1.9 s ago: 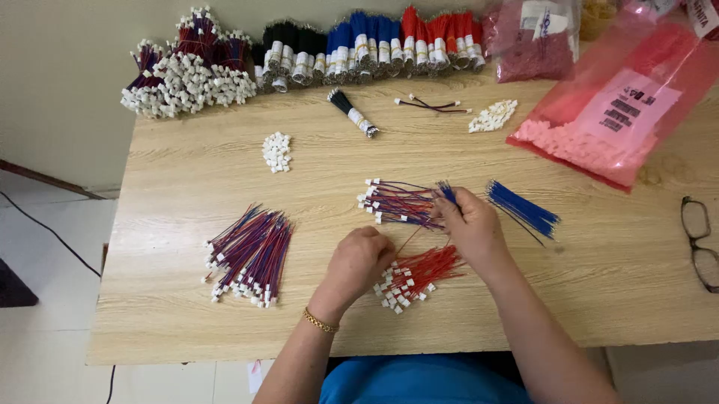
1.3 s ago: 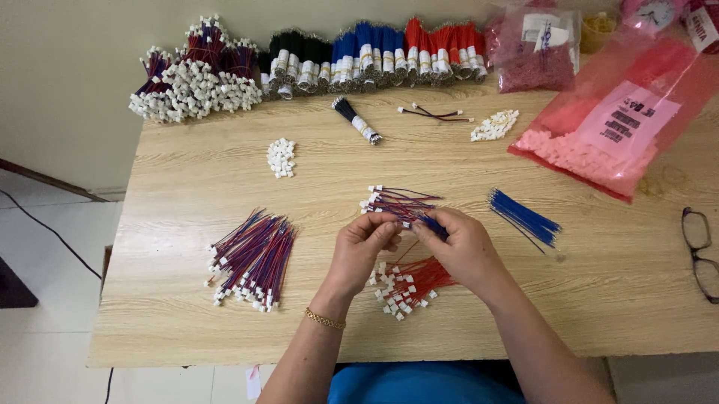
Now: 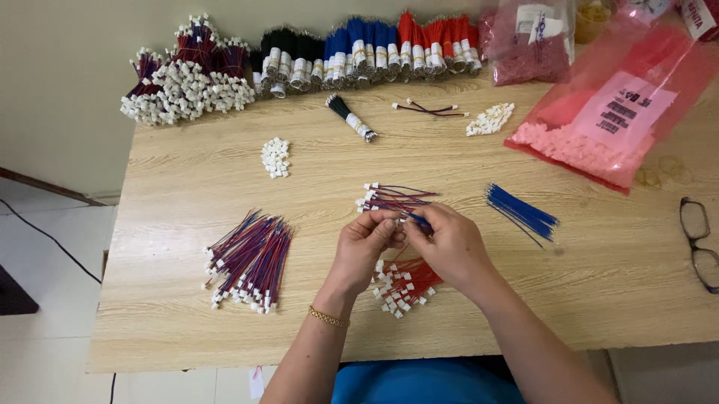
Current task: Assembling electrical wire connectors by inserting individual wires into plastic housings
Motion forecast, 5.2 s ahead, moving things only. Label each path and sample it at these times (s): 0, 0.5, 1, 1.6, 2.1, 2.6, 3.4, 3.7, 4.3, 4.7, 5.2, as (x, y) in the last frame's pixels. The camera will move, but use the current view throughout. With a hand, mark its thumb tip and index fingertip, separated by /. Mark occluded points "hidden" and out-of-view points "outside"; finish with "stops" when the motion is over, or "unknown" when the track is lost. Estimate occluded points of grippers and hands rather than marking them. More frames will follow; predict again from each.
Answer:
small bunch of blue wires: (421, 222) (423, 218) (450, 185) (445, 212) (429, 218) (428, 216) (430, 217) (429, 216) (426, 211) (424, 217) (423, 217)
red wire with white connector: (409, 222) (411, 221) (410, 198) (397, 200) hidden hidden hidden hidden hidden hidden hidden
red wire with white connector: hidden hidden hidden hidden (406, 256) (410, 221) stops
left hand: (391, 221)/(396, 215) (399, 220)/(403, 213) (393, 202)/(396, 197) (389, 213)/(391, 204) (386, 265)/(385, 258) (396, 228)/(400, 219) stops
right hand: (408, 224)/(413, 221) (408, 221)/(412, 215) (434, 194)/(434, 204) (434, 216)/(433, 214) (423, 221)/(420, 222) (418, 222)/(416, 223) (416, 222)/(416, 220) (417, 219)/(420, 215) (420, 214)/(423, 210) (414, 220)/(419, 216) (413, 222)/(418, 220)

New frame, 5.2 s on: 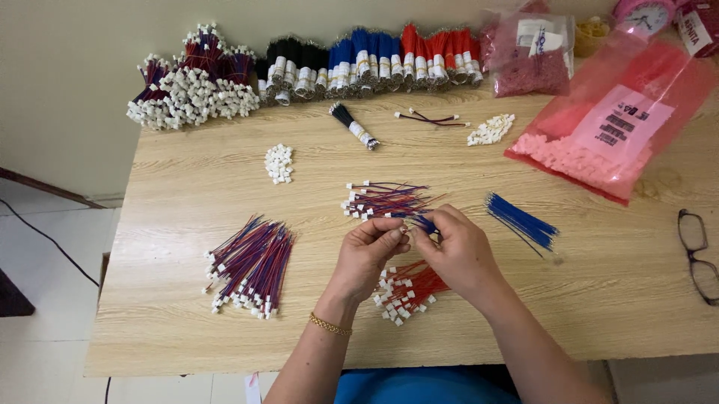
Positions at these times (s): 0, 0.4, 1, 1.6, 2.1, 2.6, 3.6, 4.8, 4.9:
small bunch of blue wires: (425, 224) (424, 225) (425, 224) (426, 226) (492, 210) (458, 246) (442, 235) (423, 217) (421, 219)
red wire with white connector: (412, 229) (412, 228) (413, 226) (415, 224) (399, 220) hidden hidden hidden hidden
red wire with white connector: hidden hidden hidden hidden hidden (410, 272) (419, 243) (407, 224) (405, 224)
left hand: (399, 232)/(400, 224) (400, 231)/(400, 224) (400, 229)/(400, 222) (401, 229)/(402, 219) (388, 261)/(390, 242) (389, 276)/(389, 272) (404, 246)/(403, 233) (389, 220)/(392, 213) (389, 222)/(393, 212)
right hand: (415, 230)/(419, 228) (415, 230)/(422, 228) (413, 228)/(420, 228) (412, 227)/(415, 226) (482, 213)/(474, 208) (451, 247)/(443, 247) (428, 237)/(422, 238) (408, 219)/(414, 216) (408, 220)/(407, 216)

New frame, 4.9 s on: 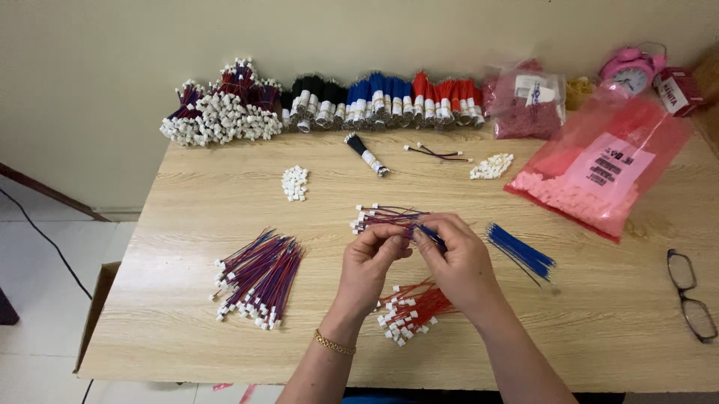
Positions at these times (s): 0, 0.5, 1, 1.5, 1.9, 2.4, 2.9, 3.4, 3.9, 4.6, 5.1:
small bunch of blue wires: (429, 233) (423, 242) (419, 242) (421, 242) (421, 242) (422, 245) (447, 224) (433, 244) (419, 255) (428, 251) (431, 246)
red wire with white connector: (413, 239) (409, 242) (408, 241) (408, 241) (410, 241) (413, 245) (412, 239) (399, 256) (399, 256) hidden hidden
red wire with white connector: hidden hidden hidden hidden hidden hidden hidden (411, 286) (411, 288) (413, 253) (413, 249)
left hand: (398, 238)/(402, 229) (394, 241)/(396, 231) (393, 243)/(390, 232) (393, 245)/(392, 232) (393, 245)/(392, 233) (399, 246)/(397, 236) (389, 237)/(387, 227) (399, 293)/(397, 286) (400, 286)/(401, 277) (398, 250)/(402, 251) (402, 244)/(405, 244)
right hand: (417, 233)/(417, 230) (413, 243)/(411, 239) (413, 246)/(415, 240) (411, 247)/(417, 247) (414, 248)/(417, 250) (412, 247)/(418, 248) (434, 226)/(434, 228) (429, 245)/(426, 248) (417, 258)/(413, 260) (412, 254)/(410, 253) (412, 246)/(414, 250)

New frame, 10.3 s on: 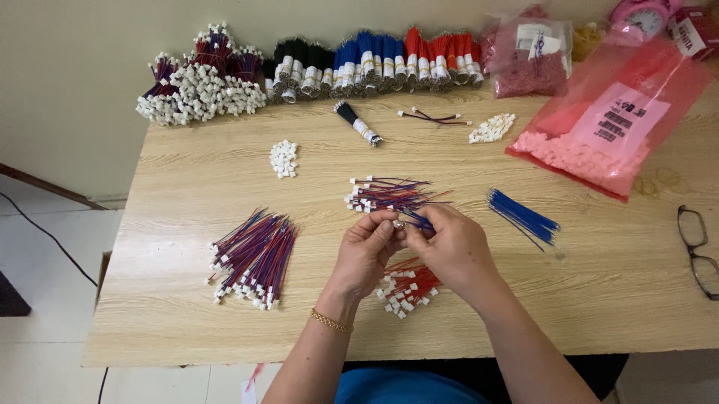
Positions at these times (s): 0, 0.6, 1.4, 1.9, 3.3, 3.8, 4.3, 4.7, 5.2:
small bunch of blue wires: (419, 220) (421, 221) (458, 192) (415, 216) (428, 207) (429, 213) (421, 217) stops
red wire with white connector: hidden hidden (399, 262) (398, 235) (411, 223) (407, 214) stops
left hand: (389, 222)/(394, 216) (392, 224)/(397, 217) (373, 270)/(374, 251) (376, 247)/(378, 235) (393, 213)/(399, 213) (390, 215)/(396, 204) (389, 216)/(392, 207) stops
right hand: (409, 227)/(415, 224) (409, 226)/(417, 226) (458, 197)/(453, 202) (413, 220)/(410, 226) (415, 209)/(411, 218) (409, 215)/(413, 214) (404, 215)/(405, 215) (407, 214)/(409, 216) (406, 220)/(410, 225)

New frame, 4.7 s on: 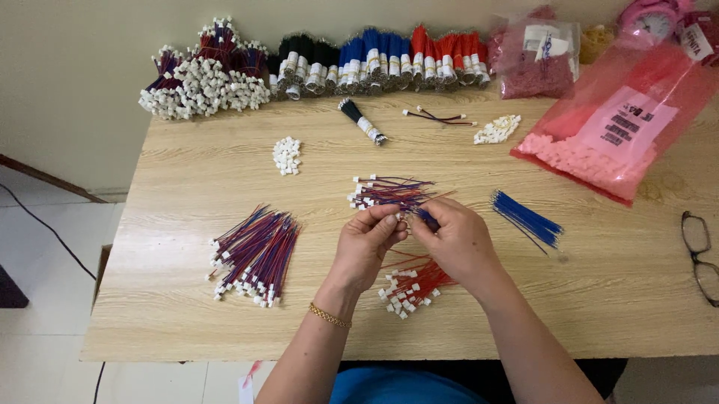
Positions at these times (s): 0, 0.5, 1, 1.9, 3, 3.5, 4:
red wire with white connector: (410, 219) (410, 219) (406, 219) (394, 224) hidden hidden hidden
red wire with white connector: hidden hidden hidden (406, 241) (408, 227) stops
left hand: (394, 218)/(397, 209) (393, 220)/(396, 210) (394, 221)/(397, 213) (389, 246)/(391, 238) (393, 226)/(402, 217) (391, 228)/(401, 221) (396, 230)/(403, 224)
right hand: (411, 215)/(413, 217) (410, 221)/(414, 226) (403, 221)/(409, 221) (418, 227)/(412, 225) (413, 227)/(417, 227) stops

